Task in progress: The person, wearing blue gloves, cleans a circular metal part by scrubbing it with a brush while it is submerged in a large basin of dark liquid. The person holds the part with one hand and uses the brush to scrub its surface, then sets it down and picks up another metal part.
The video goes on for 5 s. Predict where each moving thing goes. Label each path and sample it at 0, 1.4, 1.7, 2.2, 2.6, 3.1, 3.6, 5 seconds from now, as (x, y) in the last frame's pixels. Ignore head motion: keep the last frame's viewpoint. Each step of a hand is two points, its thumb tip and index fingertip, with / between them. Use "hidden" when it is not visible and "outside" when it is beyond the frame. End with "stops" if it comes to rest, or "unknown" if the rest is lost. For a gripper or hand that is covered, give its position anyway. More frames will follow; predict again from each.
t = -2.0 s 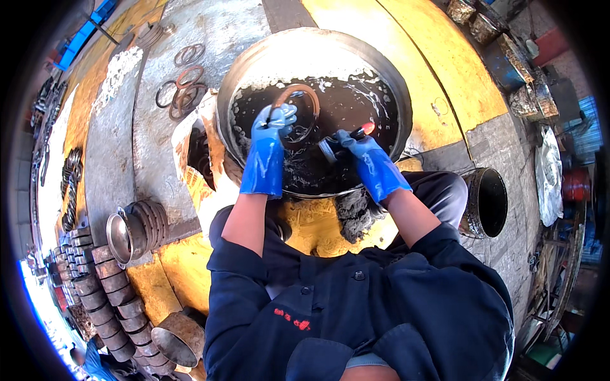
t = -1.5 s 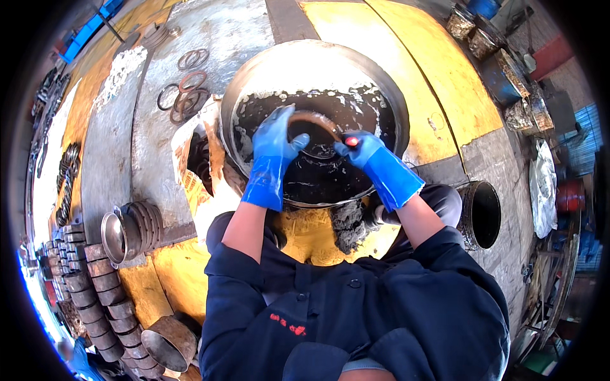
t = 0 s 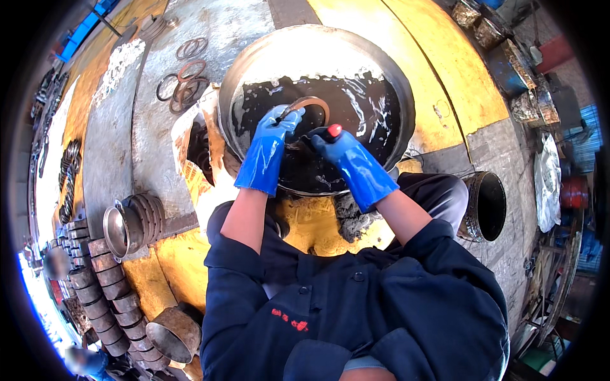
brush with red-tipped handle: (319, 136) (350, 131) (363, 141) (362, 155) (359, 155) (353, 156) (353, 157) (345, 164)
copper-colored metal ring: (304, 122) (295, 103) (296, 104) (298, 104) (295, 108) (290, 120) (199, 43) (211, 39)
left hand: (298, 113)/(301, 111) (273, 104)/(275, 97) (272, 101)/(274, 96) (275, 101)/(279, 94) (278, 104)/(281, 98) (287, 116)/(288, 111) (223, 69)/(222, 56) (277, 140)/(276, 139)
right hand: (313, 139)/(310, 137) (353, 120)/(350, 122) (350, 145)/(350, 144) (355, 158)/(358, 148) (355, 157)/(357, 149) (350, 156)/(353, 149) (351, 158)/(355, 154) (348, 164)/(351, 157)

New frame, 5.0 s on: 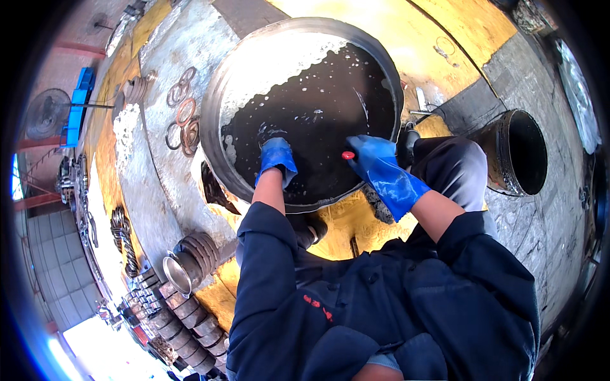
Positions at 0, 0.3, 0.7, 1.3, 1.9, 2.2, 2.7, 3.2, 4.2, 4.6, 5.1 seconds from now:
brush with red-tipped handle: (350, 156) (349, 155) (344, 151) (340, 150) (326, 126) (278, 141) (329, 121) (307, 156) (302, 153) (309, 149) (306, 141)
copper-colored metal ring: hidden hidden (287, 146) (310, 152) (278, 152) (278, 164) (284, 151) (281, 171) (285, 151) (282, 145) (286, 144)
left hand: (284, 149)/(284, 147) (282, 152)/(277, 148) (282, 167)/(273, 152) (312, 171)/(308, 166) (273, 157)/(273, 151) (277, 162)/(278, 152) (279, 155)/(281, 151) (268, 160)/(274, 159) (274, 148)/(277, 148) (271, 139)/(271, 138) (277, 136)/(275, 133)
right hand: (353, 156)/(354, 147) (347, 157)/(352, 147) (348, 152)/(351, 144) (347, 154)/(349, 144) (324, 131)/(322, 130) (277, 145)/(272, 143) (323, 119)/(318, 121) (299, 159)/(298, 163) (293, 160)/(289, 145) (301, 159)/(302, 152) (305, 141)/(298, 131)

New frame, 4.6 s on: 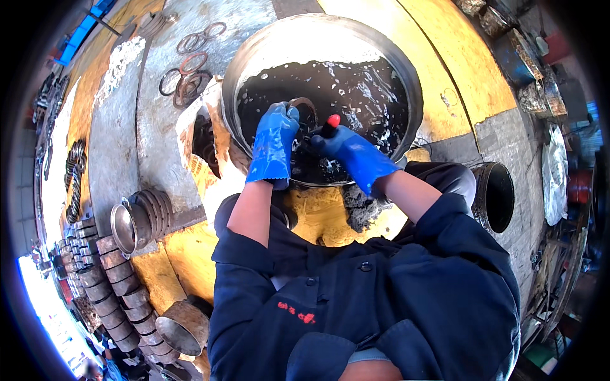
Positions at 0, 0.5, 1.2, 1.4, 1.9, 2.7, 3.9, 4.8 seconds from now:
brush with red-tipped handle: (322, 132) (322, 124) (328, 115) (332, 126) (350, 123) (366, 123) (322, 121) (372, 119)
copper-colored metal ring: (299, 119) (304, 119) (308, 114) (310, 113) (301, 100) (308, 118) (300, 117) (325, 135)
left hand: (294, 108)/(290, 109) (300, 108)/(295, 106) (306, 106)/(302, 101) (305, 106)/(300, 97) (273, 94)/(282, 91) (311, 114)/(309, 109) (301, 108)/(303, 104) (319, 134)/(328, 127)
right hand: (313, 138)/(313, 133) (322, 124)/(317, 113) (327, 118)/(324, 108) (323, 129)/(318, 130) (340, 116)/(339, 120) (357, 122)/(357, 121) (329, 129)/(321, 116) (367, 120)/(363, 116)

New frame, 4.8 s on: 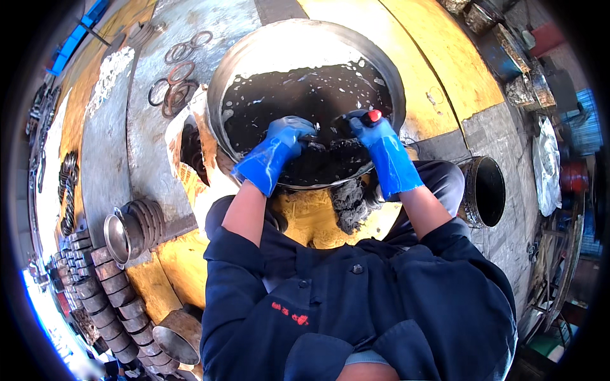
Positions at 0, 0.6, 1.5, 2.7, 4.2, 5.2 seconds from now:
brush with red-tipped handle: (356, 121) (312, 134) (332, 116) (325, 116) (319, 128) (328, 113)
copper-colored metal ring: (311, 139) (291, 120) (282, 122) (281, 127) (279, 121) (284, 117)
left hand: (304, 138)/(313, 131) (302, 128)/(302, 128) (274, 120)/(278, 112) (276, 119)/(280, 113) (278, 114)/(274, 107) (280, 110)/(278, 104)
right hand: (351, 122)/(348, 119) (304, 142)/(302, 138) (331, 108)/(325, 110) (315, 114)/(313, 117) (310, 127)/(309, 133) (314, 113)/(315, 115)

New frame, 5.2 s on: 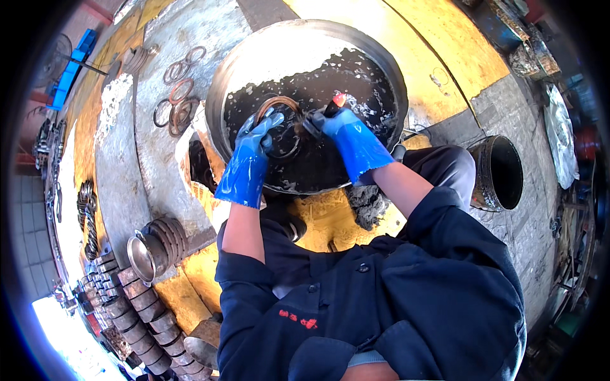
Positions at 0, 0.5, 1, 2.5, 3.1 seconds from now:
brush with red-tipped handle: (325, 113) (336, 128) (329, 128) (340, 134) (316, 107)
copper-colored metal ring: (279, 126) (280, 113) (303, 131) (281, 121) (274, 127)
left hand: (274, 120)/(272, 114) (264, 112)/(265, 104) (291, 129)/(280, 106) (262, 121)/(262, 115) (266, 120)/(265, 113)
right hand: (310, 116)/(312, 117) (325, 128)/(327, 128) (325, 133)/(327, 128) (322, 135)/(322, 136) (310, 112)/(306, 107)

